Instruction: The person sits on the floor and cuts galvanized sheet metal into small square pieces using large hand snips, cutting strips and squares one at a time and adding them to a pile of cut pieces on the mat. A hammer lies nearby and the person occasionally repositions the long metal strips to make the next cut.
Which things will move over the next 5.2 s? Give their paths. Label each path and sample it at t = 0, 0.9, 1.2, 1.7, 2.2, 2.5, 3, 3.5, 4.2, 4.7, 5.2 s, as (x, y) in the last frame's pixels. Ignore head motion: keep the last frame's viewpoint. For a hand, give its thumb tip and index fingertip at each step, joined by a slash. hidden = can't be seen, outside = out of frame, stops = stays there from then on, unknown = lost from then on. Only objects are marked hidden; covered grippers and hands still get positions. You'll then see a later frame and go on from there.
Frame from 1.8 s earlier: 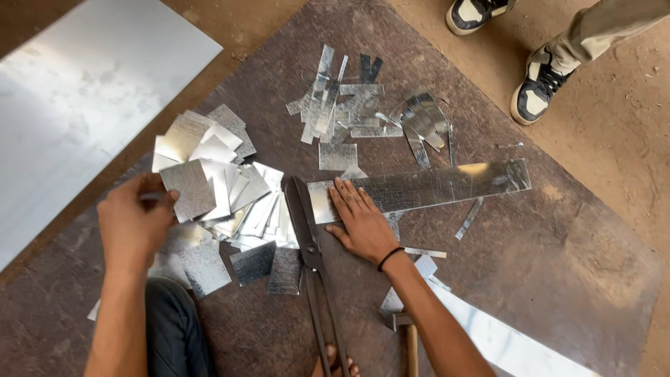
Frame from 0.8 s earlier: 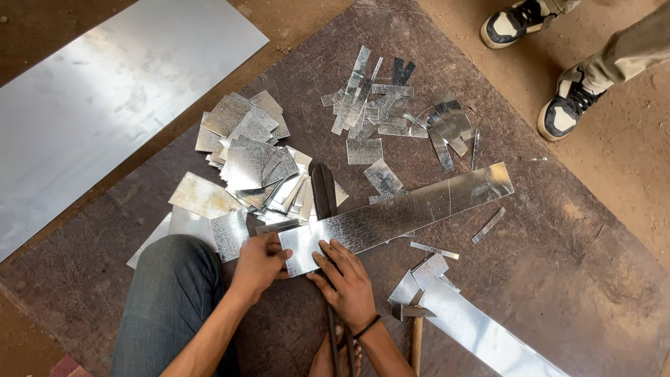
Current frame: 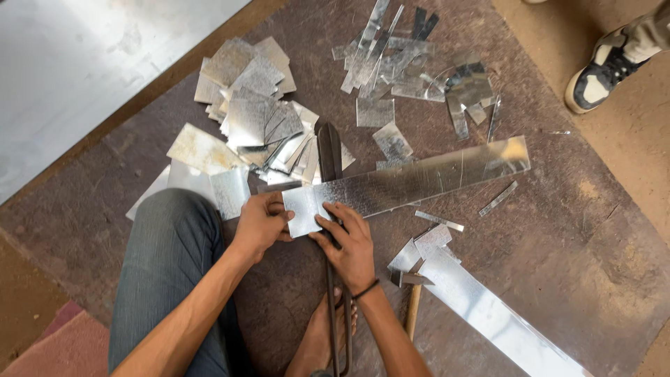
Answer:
large metal hand snips: (333, 204) (342, 215) (349, 212) (347, 215) (346, 213) (333, 203) (334, 193) (334, 193) (334, 193) (334, 193) (335, 200)
long galvanized metal strip: (408, 183) (421, 113) (431, 157) (431, 159) (429, 161) (438, 159) (447, 156) (403, 179) (396, 180) (397, 180) (400, 144)
square metal template piece: (304, 210) (317, 116) (330, 152) (330, 156) (329, 157) (282, 116) (253, 125) (279, 193) (300, 205) (299, 205) (304, 154)
left hand: (291, 208)/(293, 198) (308, 120)/(310, 105) (318, 149)/(315, 134) (319, 157)/(318, 144) (315, 157)/(314, 146) (274, 118)/(272, 98) (239, 131)/(233, 119) (273, 193)/(264, 195) (288, 206)/(287, 203) (288, 205)/(289, 200) (293, 154)/(288, 132)
right hand: (313, 235)/(319, 217) (338, 278)/(351, 277) (349, 307)/(349, 278) (344, 278)/(340, 279) (336, 267)/(338, 281) (333, 261)/(346, 258) (357, 170)/(364, 142) (305, 230)/(310, 203) (312, 228)/(319, 206) (305, 230)/(312, 212) (317, 282)/(334, 266)

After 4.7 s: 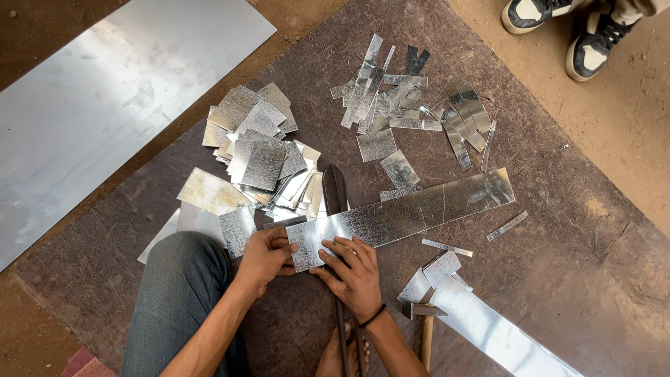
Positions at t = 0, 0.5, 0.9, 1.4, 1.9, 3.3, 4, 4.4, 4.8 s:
large metal hand snips: (339, 241) (342, 241) (354, 261) (357, 252) (353, 256) (342, 247) (342, 247) (342, 247) (346, 257)
long galvanized metal strip: (403, 216) (403, 181) (400, 147) (423, 195) (423, 197) (429, 206) (395, 214) (398, 214) (398, 163)
square metal template piece: (308, 245) (309, 196) (309, 159) (335, 200) (334, 201) (282, 206) (312, 236) (313, 233) (316, 171)
left hand: (296, 247)/(297, 241) (299, 197)/(293, 176) (298, 164)/(300, 150) (323, 200)/(321, 184) (323, 200)/(322, 186) (266, 211)/(266, 199) (300, 237)/(300, 236) (302, 231)/(305, 219) (303, 181)/(299, 160)
right hand: (314, 271)/(321, 254) (330, 325)/(347, 307) (361, 353)/(362, 321) (364, 370)/(360, 315) (354, 311)/(345, 321) (350, 232)/(346, 210) (318, 262)/(326, 235) (325, 268)/(341, 248) (348, 339)/(349, 328)

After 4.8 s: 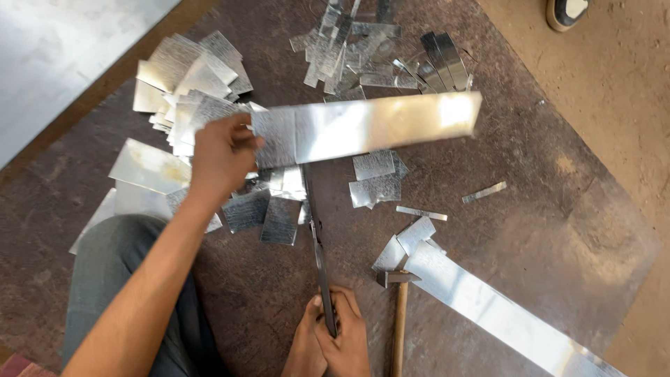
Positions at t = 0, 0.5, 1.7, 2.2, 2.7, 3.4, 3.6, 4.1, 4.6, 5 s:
long galvanized metal strip: (366, 126) (384, 167) (387, 168) (398, 165) (407, 159) (374, 190) (362, 200) (358, 199) (359, 195) (345, 111)
square metal template piece: (274, 138) (299, 173) (297, 179) (214, 142) (236, 187) (239, 182) (254, 219) (279, 224) (277, 211) (266, 124)
small galvanized metal square: hidden hidden hidden (235, 157) (221, 126) stops
left hand: (259, 150)/(254, 126) (282, 172)/(282, 156) (283, 184)/(283, 177) (205, 146)/(200, 128) (222, 176)/(218, 163) (231, 192)/(227, 179) (245, 217)/(247, 206) (267, 230)/(270, 219) (262, 206)/(262, 185) (259, 138)/(261, 122)
right hand: (320, 315)/(322, 302) (341, 332)/(335, 287) (323, 280)/(327, 289) (333, 246)/(346, 228) (323, 197)/(333, 156) (292, 233)/(293, 201) (279, 257)/(294, 212) (290, 252)/(294, 220) (293, 261)/(319, 238) (328, 320)/(330, 296)

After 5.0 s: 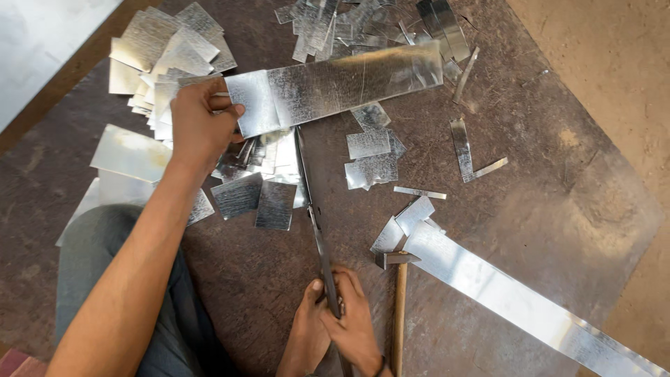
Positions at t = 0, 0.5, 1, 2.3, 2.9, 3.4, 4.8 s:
long galvanized metal strip: (335, 86) (366, 135) (366, 142) (383, 149) (345, 178) (343, 177) (363, 144)
square metal template piece: (252, 103) (288, 148) (290, 154) (244, 181) (278, 201) (277, 201) (295, 153)
left hand: (245, 118)/(247, 101) (277, 152)/(279, 138) (280, 157)/(282, 145) (224, 183)/(219, 166) (262, 208)/(264, 195) (264, 206)/(267, 195) (282, 158)/(282, 146)
right hand: (326, 303)/(328, 279) (337, 309)/(333, 269) (323, 266)/(322, 270) (317, 185)/(320, 155) (287, 229)/(299, 190) (284, 228)/(289, 202) (336, 308)/(337, 276)

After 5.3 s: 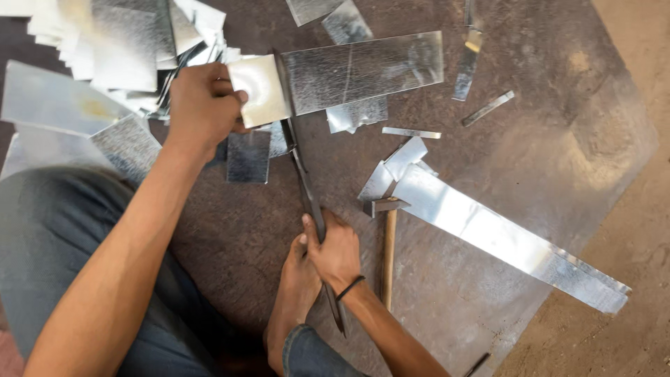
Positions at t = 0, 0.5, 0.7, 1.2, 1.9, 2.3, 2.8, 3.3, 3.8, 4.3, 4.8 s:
large metal hand snips: (297, 162) (278, 157) (278, 157) (278, 157) (278, 157) (278, 157) (291, 166) (299, 159) (296, 160) (300, 163) (305, 173)
long galvanized metal strip: (337, 75) (355, 69) (357, 65) (310, 122) (308, 124) (306, 121) outside (328, 73) (323, 78) (331, 107) (364, 116)
square metal template piece: (258, 91) (111, 46) (74, 34) (200, 138) (244, 151) (241, 144) (198, 30) (257, 89) (256, 92) (265, 120) (274, 130)
left hand: (242, 95)/(244, 84) (95, 51)/(78, 13) (41, 37)/(19, 12) (186, 137)/(182, 126) (229, 157)/(232, 146) (219, 135)/(222, 119) (186, 43)/(179, 41) (245, 95)/(242, 84) (237, 96)/(241, 82) (255, 122)/(245, 100) (246, 126)/(244, 113)
right hand: (307, 217)/(317, 223) (306, 184)/(320, 167) (297, 119)/(305, 60) (257, 182)/(257, 137) (257, 183)/(261, 140) (262, 190)/(271, 151) (314, 260)/(317, 236) (324, 275)/(323, 237) (307, 220)/(315, 225) (312, 227)/(312, 221) (298, 224)/(310, 221)

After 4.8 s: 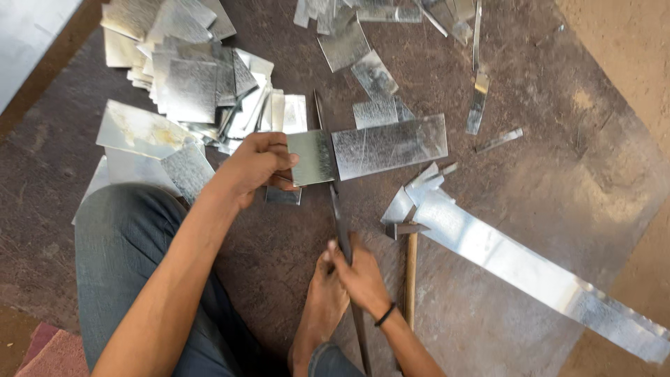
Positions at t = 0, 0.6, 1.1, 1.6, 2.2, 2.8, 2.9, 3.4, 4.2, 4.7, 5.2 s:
large metal hand snips: (335, 197) (315, 185) (315, 185) (315, 185) (315, 185) (315, 185) (315, 185) (319, 187) (333, 189) stops
long galvanized metal strip: (389, 147) (390, 142) (322, 166) (324, 166) (328, 167) (329, 165) (330, 165) (294, 65) (347, 117) (348, 119) (342, 119)
square metal template piece: (311, 158) (184, 88) (252, 176) (277, 183) (280, 183) (281, 181) (282, 181) (246, 91) (302, 126) stops
left hand: (288, 154)/(286, 144) (170, 100)/(153, 77) (244, 176)/(238, 165) (264, 187)/(268, 177) (268, 186)/(270, 177) (266, 186)/(270, 177) (264, 183)/(269, 175) (234, 101)/(232, 105) (290, 130)/(287, 130) (288, 131)/(285, 129) (285, 132)/(284, 134)
right hand: (328, 243)/(338, 242) (347, 169)/(349, 132) (303, 193)/(318, 151) (286, 213)/(320, 152) (279, 218)/(296, 172) (276, 217)/(298, 173) (277, 216)/(299, 172) (321, 268)/(332, 253) (353, 290)/(352, 259) (346, 270)/(356, 231) (335, 239)/(342, 241)

